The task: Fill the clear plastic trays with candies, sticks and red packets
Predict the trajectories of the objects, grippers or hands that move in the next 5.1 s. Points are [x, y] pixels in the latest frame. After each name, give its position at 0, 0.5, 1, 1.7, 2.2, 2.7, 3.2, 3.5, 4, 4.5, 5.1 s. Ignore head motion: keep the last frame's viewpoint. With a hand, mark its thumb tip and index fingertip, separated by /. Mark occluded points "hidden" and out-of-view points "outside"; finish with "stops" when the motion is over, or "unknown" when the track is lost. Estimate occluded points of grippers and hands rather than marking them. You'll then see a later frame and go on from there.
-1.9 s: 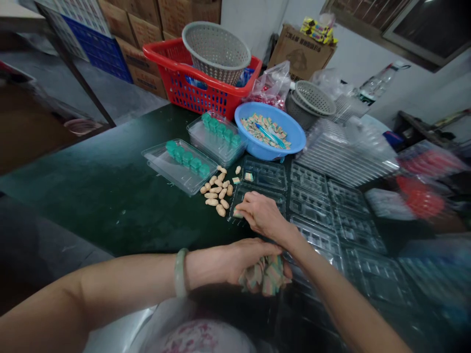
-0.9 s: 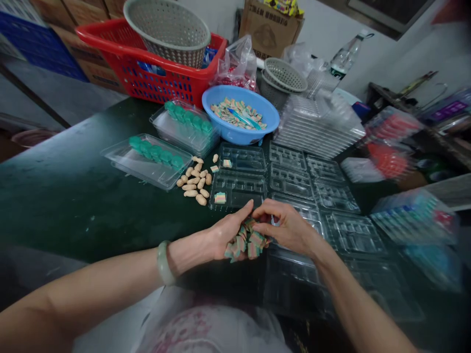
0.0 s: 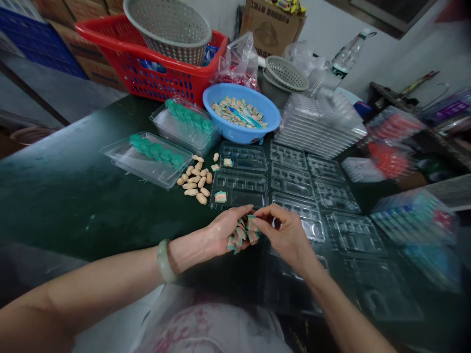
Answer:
handful of green-edged wrapped candies: [243, 233] [244, 235] [243, 237] [243, 234] [244, 234] [242, 235] [246, 231] [248, 232] [248, 237] [249, 237] [251, 240]
small stack of wrapped candies: hidden hidden hidden hidden hidden hidden [267, 222] [274, 216] [278, 219] [288, 231] [290, 292]
left hand: [253, 206]/[255, 221] [256, 208]/[260, 224] [255, 207]/[258, 226] [253, 202]/[260, 224] [254, 202]/[263, 221] [254, 203]/[261, 222] [255, 204]/[264, 220] [259, 209]/[267, 225] [266, 220]/[265, 229] [265, 219]/[266, 228] [269, 223]/[268, 231]
right hand: [257, 220]/[255, 220] [258, 231]/[253, 216] [257, 229]/[254, 224] [262, 234]/[260, 233] [260, 235]/[256, 229] [260, 235]/[258, 230] [268, 227]/[271, 221] [275, 219]/[278, 213] [280, 222]/[280, 215] [293, 234]/[288, 225] [294, 293]/[293, 289]

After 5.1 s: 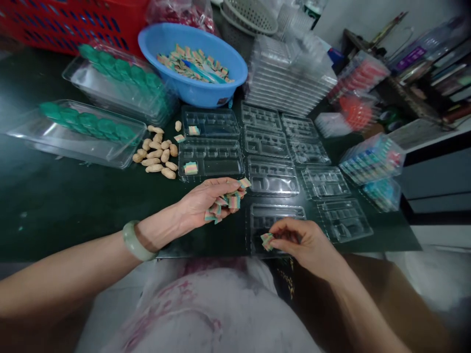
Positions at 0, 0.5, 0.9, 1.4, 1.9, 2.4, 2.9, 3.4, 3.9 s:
small stack of wrapped candies: [267, 240] [259, 244] [256, 247] [255, 244] stops
left hand: [241, 184]/[242, 193] [240, 184]/[241, 193] [241, 186]/[241, 192] [242, 184]/[242, 195] [246, 190]/[245, 200] [240, 182]/[245, 188] [235, 176]/[241, 190] [231, 171]/[235, 200] [230, 170]/[237, 198]
right hand: [271, 240]/[270, 238] [265, 242]/[259, 243] [265, 243]/[259, 252] [262, 241]/[257, 247] [253, 190]/[253, 198] [240, 193]/[247, 198] [248, 186]/[248, 190] [235, 189]/[237, 189] [237, 190]/[228, 182]

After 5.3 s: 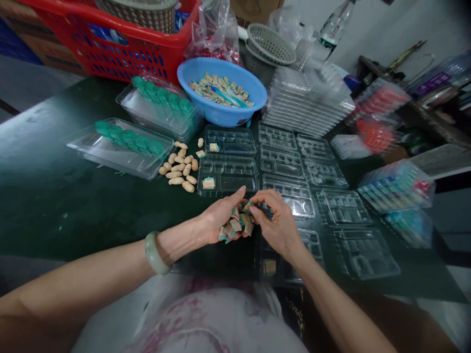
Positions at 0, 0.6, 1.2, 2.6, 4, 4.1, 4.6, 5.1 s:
handful of green-edged wrapped candies: [236, 223] [236, 221] [236, 221] [236, 224] [235, 223] [236, 222] [229, 210] [229, 211]
small stack of wrapped candies: hidden [250, 228] [250, 228] [272, 203] stops
left hand: [244, 186]/[251, 219] [246, 189]/[255, 206] [244, 192]/[253, 205] [255, 204]/[259, 211] [254, 204]/[258, 211] [254, 204]/[258, 210] [244, 188]/[252, 193] [246, 190]/[255, 195]
right hand: [256, 207]/[251, 206] [258, 226]/[251, 225] [259, 227]/[253, 225] [274, 199]/[276, 204] [272, 201]/[273, 205] [271, 200]/[273, 204] [244, 241]/[251, 243] [271, 212]/[268, 218]

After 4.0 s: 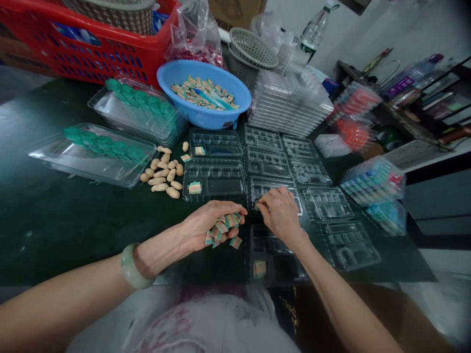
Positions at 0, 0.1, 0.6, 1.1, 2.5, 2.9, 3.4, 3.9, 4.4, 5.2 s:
handful of green-edged wrapped candies: [223, 227] [223, 226] [216, 215] [216, 216] [217, 232] [222, 230] [223, 231] [223, 231] [219, 231] [218, 225]
small stack of wrapped candies: hidden hidden hidden hidden [234, 228] [240, 215] [249, 209] [247, 211] [259, 190] [252, 164]
left hand: [241, 207]/[246, 213] [241, 207]/[246, 212] [230, 192]/[238, 196] [232, 194]/[242, 198] [234, 195]/[239, 220] [236, 199]/[243, 221] [242, 204]/[245, 215] [244, 208]/[243, 216] [241, 213]/[244, 215] [239, 208]/[238, 213]
right hand: [260, 202]/[261, 206] [259, 202]/[262, 205] [234, 244]/[241, 246] [258, 214]/[257, 220] [242, 224]/[230, 224] [245, 217]/[239, 217] [254, 213]/[249, 212] [251, 215]/[247, 212] [260, 192]/[260, 188] [256, 165]/[254, 169]

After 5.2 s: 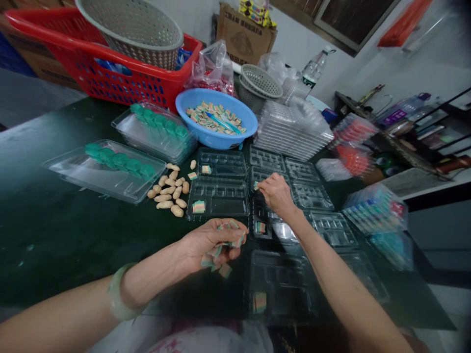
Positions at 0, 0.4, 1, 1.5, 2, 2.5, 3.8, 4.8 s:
handful of green-edged wrapped candies: [222, 250] [222, 250] [223, 249] [221, 252] [219, 250] [214, 239] [209, 228] [217, 237]
single green-edged wrapped candy: [225, 271] [225, 271] [225, 271] [225, 271] [225, 271] [225, 271] [225, 276] [239, 234]
left hand: [244, 234]/[243, 238] [244, 233]/[244, 236] [244, 225]/[243, 239] [241, 222]/[239, 232] [239, 222]/[242, 233] [233, 212]/[237, 220] [226, 204]/[229, 209] [231, 204]/[243, 223]
right hand: [260, 187]/[258, 190] [262, 186]/[259, 190] [267, 194]/[255, 189] [242, 234]/[242, 239] [262, 184]/[262, 191] [263, 189]/[258, 191] [225, 278]/[232, 278] [245, 229]/[241, 235]

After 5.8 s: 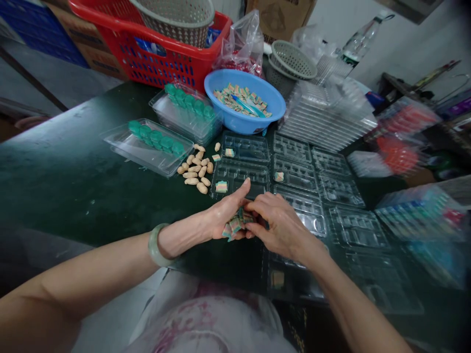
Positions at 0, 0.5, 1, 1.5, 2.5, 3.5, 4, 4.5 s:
handful of green-edged wrapped candies: [235, 224] [235, 226] [235, 225] [234, 227] [235, 214] [235, 212] stops
left hand: [249, 179]/[257, 215] [251, 182]/[258, 217] [250, 181]/[252, 211] [249, 183]/[248, 208] [242, 177]/[259, 200] [242, 177]/[257, 199] [243, 177]/[258, 198] [241, 173]/[261, 195]
right hand: [250, 224]/[247, 218] [251, 218]/[246, 217] [249, 213]/[246, 208] [248, 215]/[245, 215] [281, 142]/[280, 144] [279, 145]/[278, 147] [284, 147]/[276, 147] [279, 151]/[272, 146]

